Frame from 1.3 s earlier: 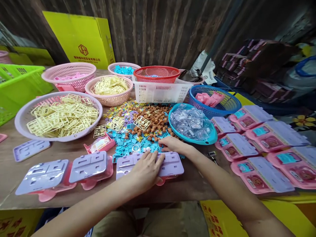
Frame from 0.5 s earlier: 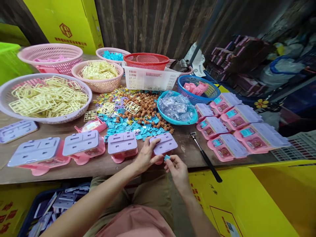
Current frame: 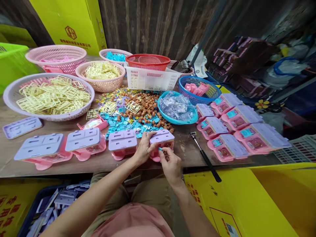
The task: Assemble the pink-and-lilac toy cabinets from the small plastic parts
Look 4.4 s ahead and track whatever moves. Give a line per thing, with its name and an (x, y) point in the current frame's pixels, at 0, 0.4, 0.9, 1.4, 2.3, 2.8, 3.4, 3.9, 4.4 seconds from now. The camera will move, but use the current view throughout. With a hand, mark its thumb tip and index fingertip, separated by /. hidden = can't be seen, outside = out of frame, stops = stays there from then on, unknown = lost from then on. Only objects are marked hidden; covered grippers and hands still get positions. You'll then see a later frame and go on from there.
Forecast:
pink-and-lilac toy cabinet: (162, 142) (162, 142) (162, 139) (162, 139) (160, 150) stops
pink-and-lilac toy cabinet: (122, 143) (122, 143) (122, 143) (122, 143) (125, 143) (130, 144) (130, 146) (128, 142) (128, 139)
small blue plastic piece: hidden hidden hidden hidden hidden hidden hidden (138, 128) (121, 148)
left hand: (157, 141)/(157, 133) (157, 140)/(157, 133) (157, 140)/(157, 132) (158, 140)/(157, 132) (122, 150)/(120, 132) (125, 151)/(123, 135) (126, 155)/(122, 138) (118, 147)/(119, 133) (116, 138)/(118, 130)
right hand: (160, 151)/(159, 152) (160, 150)/(158, 151) (159, 148)/(155, 152) (158, 148)/(155, 150) (172, 130)/(170, 131) (150, 129)/(153, 131) (145, 130)/(147, 128) (133, 130)/(136, 134) (121, 149)/(121, 153)

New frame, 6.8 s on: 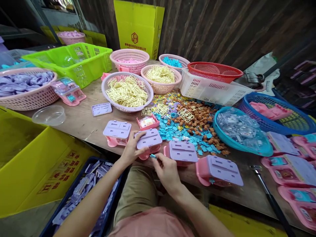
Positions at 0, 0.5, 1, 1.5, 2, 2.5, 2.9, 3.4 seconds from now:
small blue plastic piece: (153, 156) (146, 152) (144, 151) hidden hidden hidden hidden hidden
left hand: (148, 146)/(146, 133) (144, 142)/(144, 134) (143, 140)/(144, 133) (143, 139)/(143, 133) (146, 146)/(147, 136) (122, 137)/(119, 120) (116, 137)/(115, 119) (112, 133)/(111, 127)
right hand: (155, 157)/(152, 161) (146, 154)/(144, 160) (146, 153)/(143, 158) (146, 152)/(143, 155) (161, 149)/(160, 152) (196, 143)/(193, 144) (197, 136)/(197, 138) (117, 147)/(117, 154)

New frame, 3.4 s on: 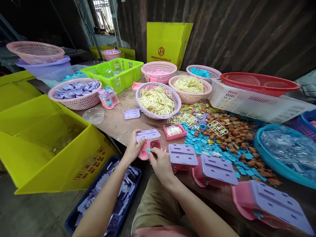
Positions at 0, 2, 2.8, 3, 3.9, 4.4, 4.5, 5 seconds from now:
pink-and-lilac toy cabinet: (269, 205) (269, 205) (269, 205) (269, 205) (269, 205) (278, 208) (275, 207) (265, 202)
pink-and-lilac toy cabinet: (149, 142) hidden (154, 138) stops
blue box-shaped toy part: hidden hidden hidden hidden (314, 181) (301, 214) (300, 215) (294, 219)
right hand: (149, 151)/(148, 158) (259, 160)/(252, 160) (216, 129)/(207, 125) (206, 126)/(203, 128) (306, 181)/(304, 180) (306, 228)/(290, 204) (305, 228)/(291, 200) outside/(303, 205)

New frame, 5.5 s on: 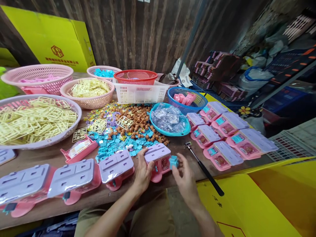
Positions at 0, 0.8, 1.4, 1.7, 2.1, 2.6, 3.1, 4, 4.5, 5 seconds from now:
pink-and-lilac toy cabinet: (158, 160) (158, 155) (158, 153) (157, 153) (157, 153) (157, 153) (157, 153) (164, 164) (159, 163) (158, 159)
blue box-shaped toy part: (174, 161) (157, 162) (156, 157) (154, 155) (154, 155) (154, 155) (153, 154) (161, 177) (162, 176) (157, 173)
right hand: (174, 165)/(175, 155) (155, 168)/(158, 160) (154, 163)/(154, 159) (155, 162)/(154, 162) (154, 162)/(153, 161) (157, 164)/(155, 161) (158, 153)/(167, 144) (166, 144)/(162, 145) (159, 144)/(156, 147) (156, 142)/(157, 142)

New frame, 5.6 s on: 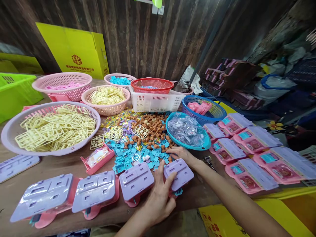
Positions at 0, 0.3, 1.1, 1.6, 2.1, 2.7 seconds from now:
blue box-shaped toy part: (179, 192) (177, 193) (172, 196) stops
handful of blue plastic parts: hidden hidden hidden (108, 159) (110, 152) (129, 146)
left hand: (172, 196)/(177, 173) (177, 189)/(182, 175) (144, 143)/(149, 142) (111, 145)/(112, 141) (117, 143)/(122, 137) (131, 135)/(135, 142)
right hand: (170, 155)/(165, 154) (167, 154)/(163, 154) (156, 148)/(151, 148) (146, 149)/(146, 148) (147, 150)/(149, 150) (136, 141)/(139, 145)

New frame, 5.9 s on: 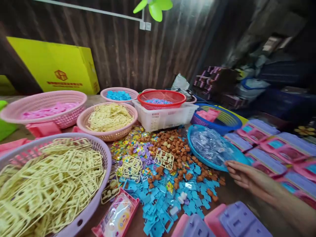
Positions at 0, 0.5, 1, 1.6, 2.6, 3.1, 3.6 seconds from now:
pink-and-lilac toy cabinet: (193, 228) (193, 228) (193, 228) outside outside stops
blue box-shaped toy part: hidden hidden hidden (187, 163) hidden outside outside
right hand: (226, 165)/(225, 163) (207, 179)/(205, 182) (196, 181)/(192, 177) (196, 167)/(203, 174) (218, 178)/(205, 168) (207, 168)/(202, 166) (186, 169)/(181, 167)

